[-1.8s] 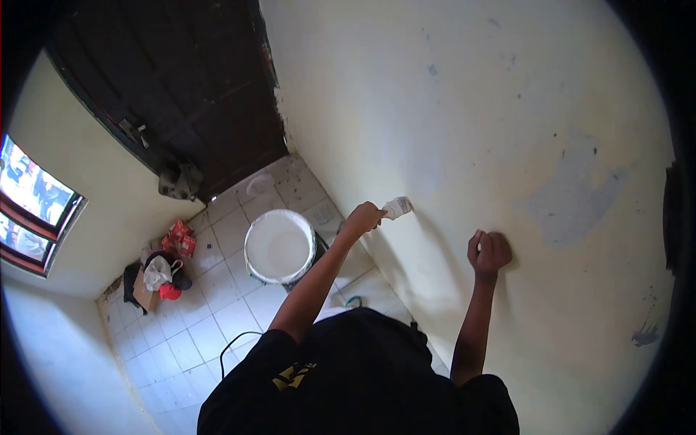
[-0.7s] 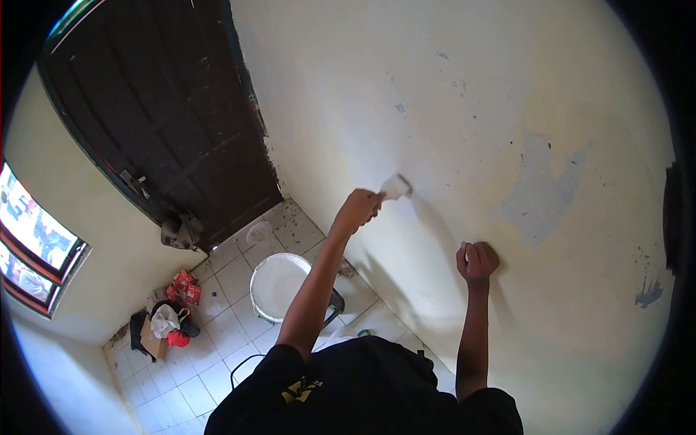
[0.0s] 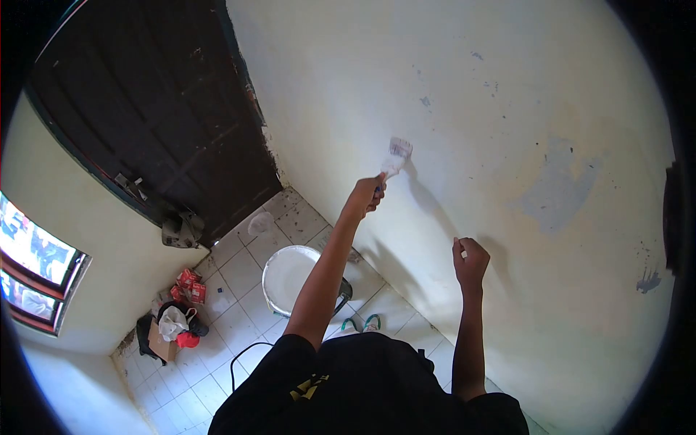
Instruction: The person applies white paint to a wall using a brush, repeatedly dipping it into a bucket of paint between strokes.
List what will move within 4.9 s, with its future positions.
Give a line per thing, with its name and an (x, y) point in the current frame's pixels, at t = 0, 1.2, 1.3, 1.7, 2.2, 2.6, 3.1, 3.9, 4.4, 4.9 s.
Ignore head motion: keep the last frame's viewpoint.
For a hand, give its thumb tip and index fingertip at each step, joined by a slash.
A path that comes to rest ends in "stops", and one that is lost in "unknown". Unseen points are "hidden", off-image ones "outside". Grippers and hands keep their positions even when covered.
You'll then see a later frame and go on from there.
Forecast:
paintbrush with blue and white handle: (389, 169) (413, 234) (429, 213) (479, 154) (440, 212) (411, 243) (499, 99) (463, 160) (471, 118) (428, 213)
left hand: (383, 173)/(381, 189) (411, 235)/(405, 251) (426, 213)/(420, 232) (474, 162)/(465, 188) (433, 218)/(427, 234) (412, 242)/(409, 255) (492, 102)/(492, 134) (455, 167)/(449, 189) (464, 123)/(457, 148) (423, 222)/(427, 233)
right hand: (458, 241)/(461, 248) (456, 297)/(458, 297) (457, 299)/(458, 299) (455, 286)/(456, 285) (449, 292)/(450, 292) (441, 302)/(441, 302) (442, 307)/(443, 306) (419, 297)/(421, 295) (426, 309)/(429, 307) (420, 275)/(421, 266)

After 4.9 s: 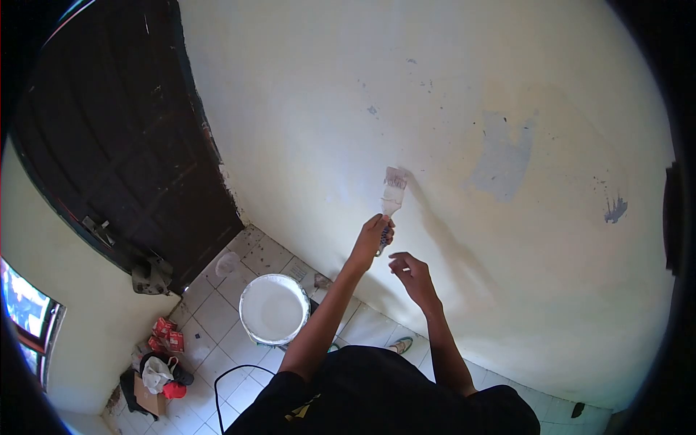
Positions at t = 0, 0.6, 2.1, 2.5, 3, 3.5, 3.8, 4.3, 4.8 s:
paintbrush with blue and white handle: (389, 208) (382, 221) (437, 86) (440, 86) (321, 218) (270, 307) (268, 314) (269, 307) (294, 267)
left hand: (386, 216)/(392, 226) (386, 229)/(399, 235) (389, 240)/(395, 246) (391, 239)/(397, 245) (293, 259)/(298, 257) (262, 341)/(256, 339) (269, 343)/(256, 335) (268, 344)/(256, 334) (257, 319)/(256, 314)
right hand: (394, 267)/(393, 259) (397, 253)/(401, 243) (425, 124)/(424, 122) (439, 90)/(437, 74) (331, 214)/(331, 212) (268, 306)/(265, 303) (263, 311)/(261, 309) (280, 302)/(281, 302) (311, 272)/(312, 271)

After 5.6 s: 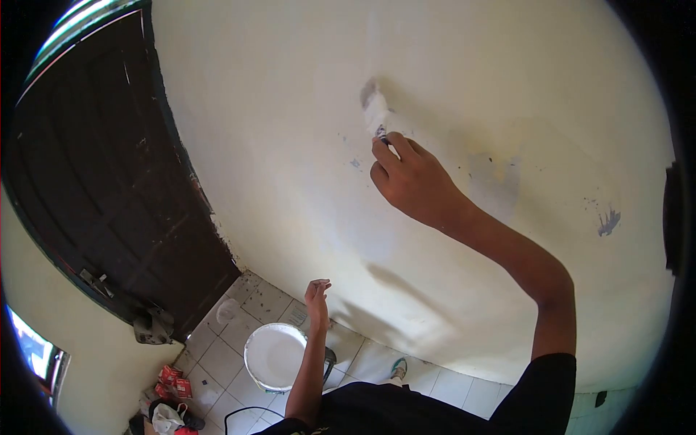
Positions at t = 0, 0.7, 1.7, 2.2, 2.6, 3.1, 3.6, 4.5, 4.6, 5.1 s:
paintbrush with blue and white handle: (378, 120) (386, 122) (400, 159) (416, 176) (425, 181) (425, 183) (415, 176) (435, 197) (436, 198) (435, 217)
left hand: (323, 284)/(327, 283) (355, 276)/(359, 274) (369, 279)/(374, 279) (363, 278)/(367, 277) (371, 268)/(376, 267) (381, 263)/(386, 261) stops
right hand: (393, 174)/(393, 170) (402, 178)/(406, 177) (411, 204)/(413, 201) (429, 221)/(430, 217) (434, 227)/(435, 221) (433, 226)/(435, 220) (428, 218)/(431, 215) (445, 236)/(444, 229) (448, 239)/(447, 231) (442, 256)/(442, 251)

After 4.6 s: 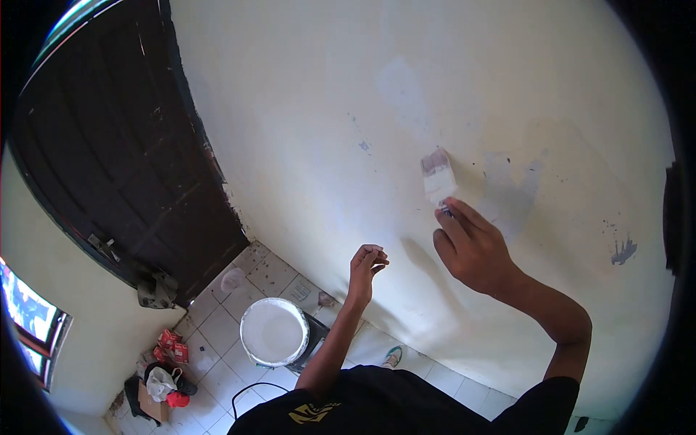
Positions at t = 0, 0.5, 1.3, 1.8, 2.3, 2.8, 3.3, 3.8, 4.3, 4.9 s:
paintbrush with blue and white handle: (442, 195) (438, 216) (426, 218) (435, 144) (402, 239) (465, 180) (454, 193) (440, 155) (438, 152) (428, 182)
left hand: (376, 251)/(381, 251) (377, 253)/(382, 252) (373, 258)/(379, 258) (368, 261)/(374, 262) (344, 269)/(349, 268) (325, 284)/(330, 284) (312, 291)/(316, 289) (319, 291)/(323, 290) (310, 290)/(315, 290) (309, 289)/(314, 288)
right hand: (449, 242)/(449, 233) (440, 259)/(441, 254) (418, 256)/(420, 252) (418, 187)/(417, 185) (390, 267)/(389, 260) (480, 182)/(481, 174) (468, 211)/(471, 204) (434, 198)/(426, 188) (428, 198)/(422, 175) (413, 237)/(406, 219)

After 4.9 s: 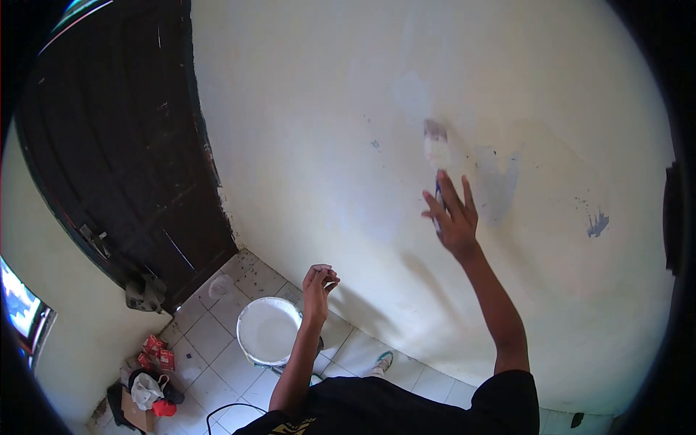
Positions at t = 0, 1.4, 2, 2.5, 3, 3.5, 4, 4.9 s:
paintbrush with blue and white handle: (438, 163) (430, 200) (443, 119) (411, 204) (430, 137) (431, 194) (428, 213) (435, 229)
right hand: (426, 209)/(423, 191) (427, 204)/(432, 193) (440, 119)/(442, 108) (414, 221)/(407, 213) (432, 165)/(425, 160) (430, 215)/(430, 205) (430, 229)/(429, 221) (445, 235)/(450, 233)

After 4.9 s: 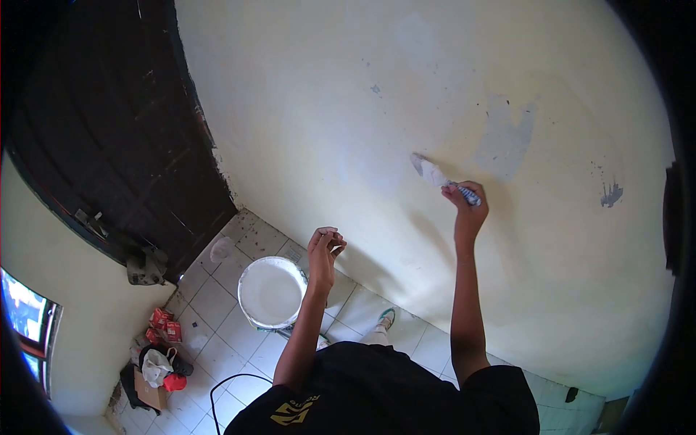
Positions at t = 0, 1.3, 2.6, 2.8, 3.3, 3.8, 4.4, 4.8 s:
paintbrush with blue and white handle: (444, 181) (421, 168) (422, 154) (408, 182) (438, 119) (464, 66) (407, 167) (429, 160)
left hand: (330, 234)/(334, 233) (327, 230)/(332, 229) (322, 236)/(327, 236) (323, 234)/(328, 235) (322, 231)/(329, 237) (311, 229)/(319, 236) (301, 222)/(309, 228) (308, 225)/(315, 231)
right hand: (454, 188)/(459, 186) (427, 171)/(433, 162) (418, 178)/(415, 175) (409, 201)/(405, 197) (436, 145)/(431, 137) (469, 80)/(469, 71) (412, 183)/(404, 176) (422, 182)/(424, 176)

